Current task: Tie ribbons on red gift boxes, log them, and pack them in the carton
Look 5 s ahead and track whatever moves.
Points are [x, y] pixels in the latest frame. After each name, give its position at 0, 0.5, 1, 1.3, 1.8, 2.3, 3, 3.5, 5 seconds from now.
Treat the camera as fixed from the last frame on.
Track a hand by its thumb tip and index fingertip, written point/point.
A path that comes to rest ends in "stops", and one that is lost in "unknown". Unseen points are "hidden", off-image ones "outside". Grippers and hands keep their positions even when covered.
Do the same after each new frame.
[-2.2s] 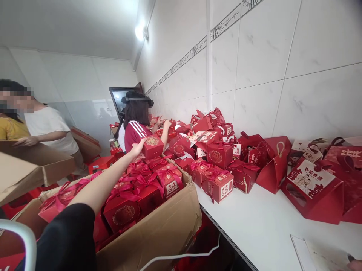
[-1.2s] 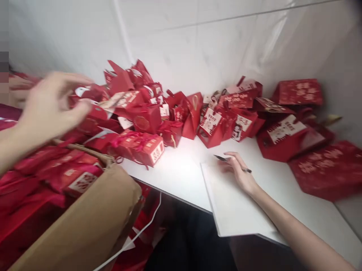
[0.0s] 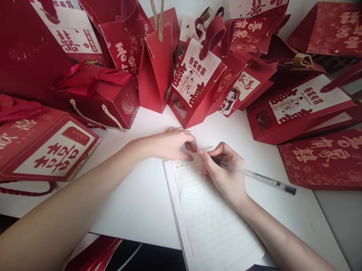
black and clear pen: [249, 174] [236, 164] [234, 165] [236, 165] [239, 164] [237, 164] [249, 158] [244, 152] [331, 181]
right hand: [200, 150]/[212, 159] [198, 155]/[213, 168] [197, 157]/[211, 169] [198, 157]/[212, 169] [202, 154]/[216, 168] [200, 154]/[215, 167] [212, 143]/[226, 158] [237, 128]/[232, 127] [313, 150]/[264, 143]

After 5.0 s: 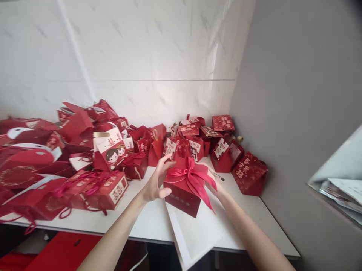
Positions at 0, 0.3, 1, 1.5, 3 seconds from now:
black and clear pen: [217, 175] [227, 171] [212, 171] [217, 171] [226, 171]
red gift box with large satin bow: [186, 187] [199, 178] [194, 175] [197, 172] [202, 168]
left hand: [173, 189]/[173, 153] [187, 170]/[194, 154] [189, 161]/[190, 161] [186, 163]/[186, 166] [195, 173]/[190, 151]
right hand: [201, 165]/[197, 168] [210, 159]/[204, 165] [202, 171]/[202, 162] [207, 168]/[206, 161] [215, 157]/[210, 158]

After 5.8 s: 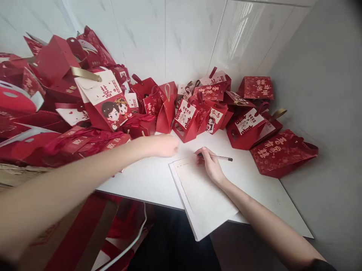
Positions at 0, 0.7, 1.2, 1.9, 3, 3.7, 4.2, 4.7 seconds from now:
red and white gift bag with cartoon couple: [106, 100] [106, 100] [106, 100] [106, 100] [112, 106] [184, 75] [182, 89] [182, 89]
red ribboned gift box with gold rope handle: [140, 126] [140, 126] [140, 126] [140, 126] [140, 126] [140, 126] [140, 126] [147, 136]
left hand: [176, 153]/[174, 156] [189, 159]/[187, 158] [188, 159]/[187, 158] [188, 159]/[188, 158] [92, 103]/[83, 98] [158, 37]/[139, 27] [153, 129]/[134, 115] [141, 145]/[143, 119]
right hand: [202, 147]/[197, 155] [194, 152]/[204, 157] [192, 156]/[201, 161] [199, 151]/[210, 156] [209, 148]/[209, 149] [210, 148]/[209, 150] [207, 149]/[206, 151] [217, 149]/[215, 146]

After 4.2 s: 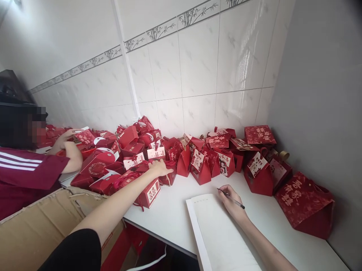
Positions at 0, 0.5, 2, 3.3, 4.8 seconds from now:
black and clear pen: [231, 198] [235, 198] [223, 198] stops
red ribboned gift box with gold rope handle: [167, 173] [171, 177] [178, 210] [173, 214] [175, 216]
left hand: [175, 171]/[164, 161] [167, 182]/[169, 164] [168, 211]/[176, 193] [166, 195]/[165, 193] [173, 207]/[168, 209]
right hand: [219, 190]/[220, 192] [230, 191]/[229, 188] unknown

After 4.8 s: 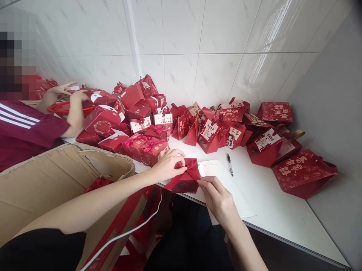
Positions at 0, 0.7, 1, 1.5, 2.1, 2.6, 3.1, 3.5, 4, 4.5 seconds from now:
left hand: [186, 168]/[182, 169] [178, 159]/[171, 165] [176, 161]/[172, 167] [174, 163]/[171, 170] [176, 162]/[178, 163] [185, 166]/[187, 168] [187, 166]/[187, 167] stops
right hand: [205, 186]/[196, 184] [191, 156]/[199, 166] [196, 161]/[201, 170] [201, 164]/[204, 173] [183, 177]/[179, 174] [180, 179]/[179, 174] [177, 178]/[175, 179] [177, 179]/[172, 181] [209, 169]/[209, 177] [207, 174]/[211, 186]

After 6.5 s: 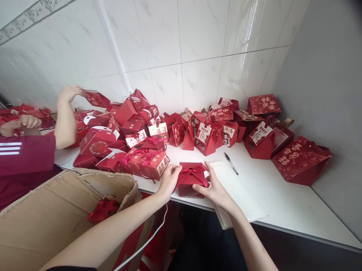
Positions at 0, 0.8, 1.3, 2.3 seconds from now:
red ribboned gift box with gold rope handle: [192, 180] [212, 172] [222, 178] [237, 171]
right hand: [194, 182]/[204, 162] [204, 195]/[243, 155] [213, 201]/[258, 158] [228, 195]/[271, 152]

